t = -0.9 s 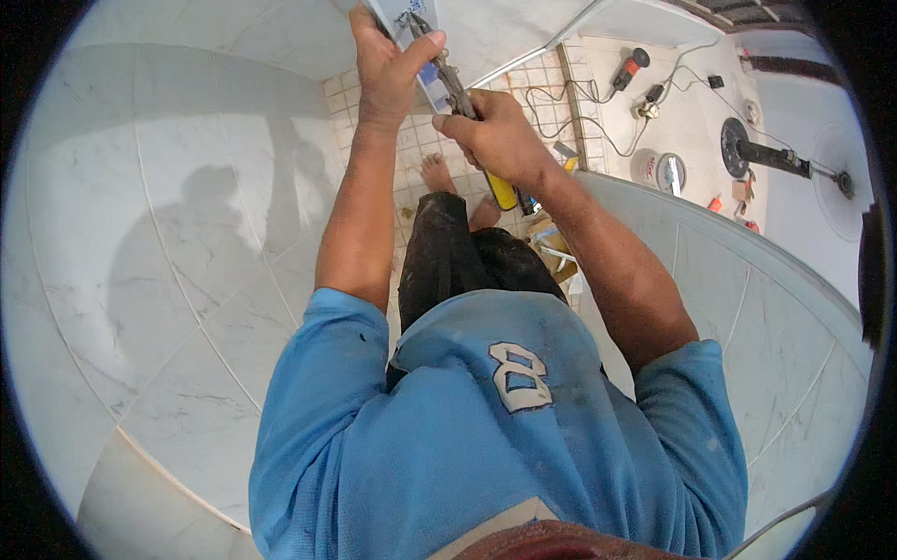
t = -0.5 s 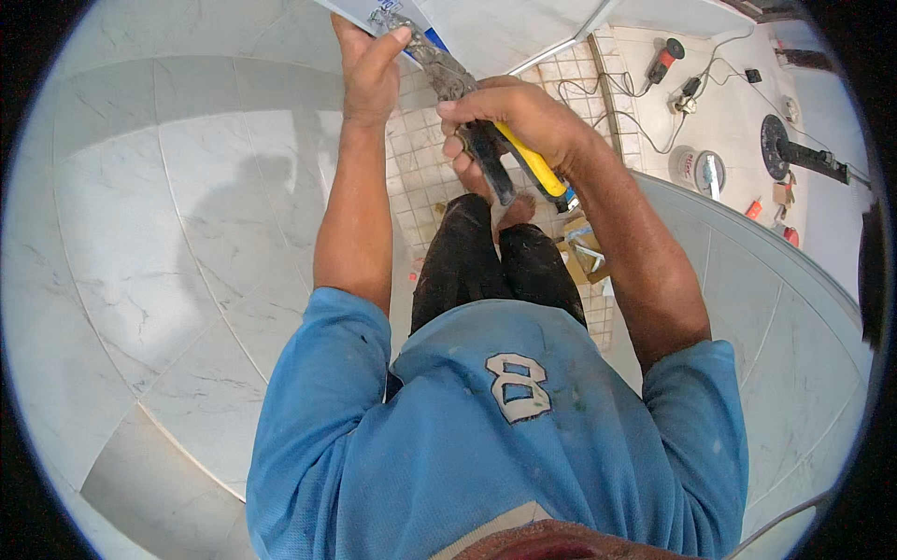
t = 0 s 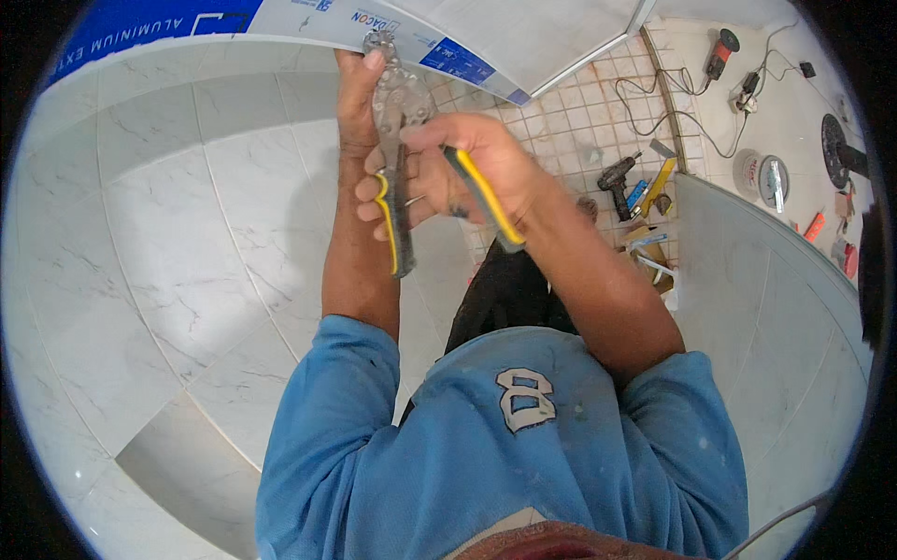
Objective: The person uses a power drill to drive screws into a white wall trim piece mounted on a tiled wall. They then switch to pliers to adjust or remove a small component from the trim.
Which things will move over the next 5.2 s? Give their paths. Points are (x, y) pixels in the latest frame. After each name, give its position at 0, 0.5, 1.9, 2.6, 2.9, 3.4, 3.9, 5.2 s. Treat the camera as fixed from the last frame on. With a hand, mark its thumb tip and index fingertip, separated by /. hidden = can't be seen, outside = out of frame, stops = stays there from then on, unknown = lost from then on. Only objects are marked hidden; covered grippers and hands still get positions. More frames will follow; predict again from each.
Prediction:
yellow-handled metal snips (pliers): (406, 126) (381, 114) (370, 148) (597, 144) (611, 74) (521, 116) (522, 79) (362, 23)
left hand: (373, 52)/(363, 14) (347, 54)/(364, 42) (330, 68)/(323, 49) (299, 28)/(296, 18) (303, 9)/outside (534, 125)/(539, 87) (541, 92)/(562, 77) (365, 29)/outside
right hand: (411, 126)/(370, 158) (405, 119)/(374, 155) (349, 162)/(353, 189) (575, 149)/(578, 156) (599, 96)/(604, 81) (529, 143)/(536, 127) (566, 111)/(591, 82) (290, 14)/(276, 40)

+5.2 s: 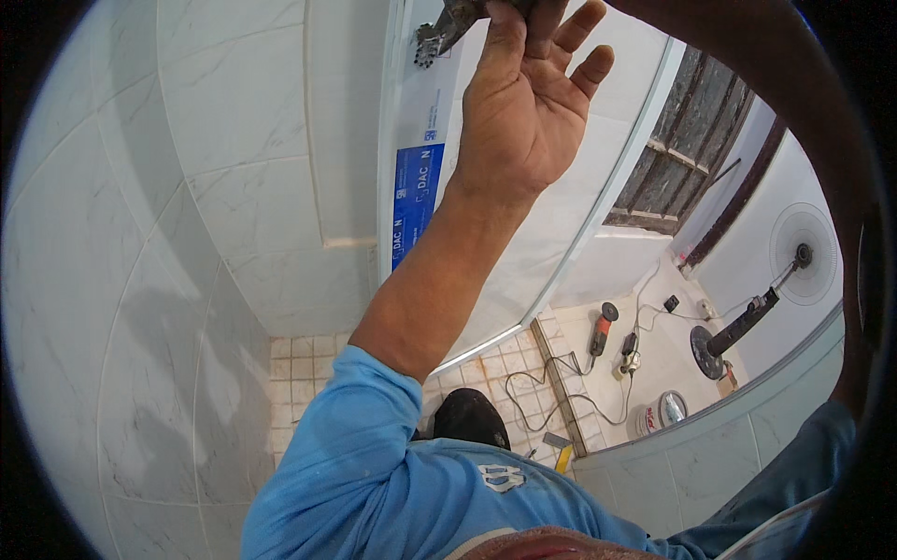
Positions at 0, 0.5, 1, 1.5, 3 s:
yellow-handled metal snips (pliers): (474, 10) (544, 18) (523, 176) (483, 146) (428, 200)
left hand: (489, 2)/outside outside outside outside outside
right hand: outside (551, 1)/outside (519, 232)/(530, 214) (482, 161)/(472, 203) (425, 236)/(417, 260)

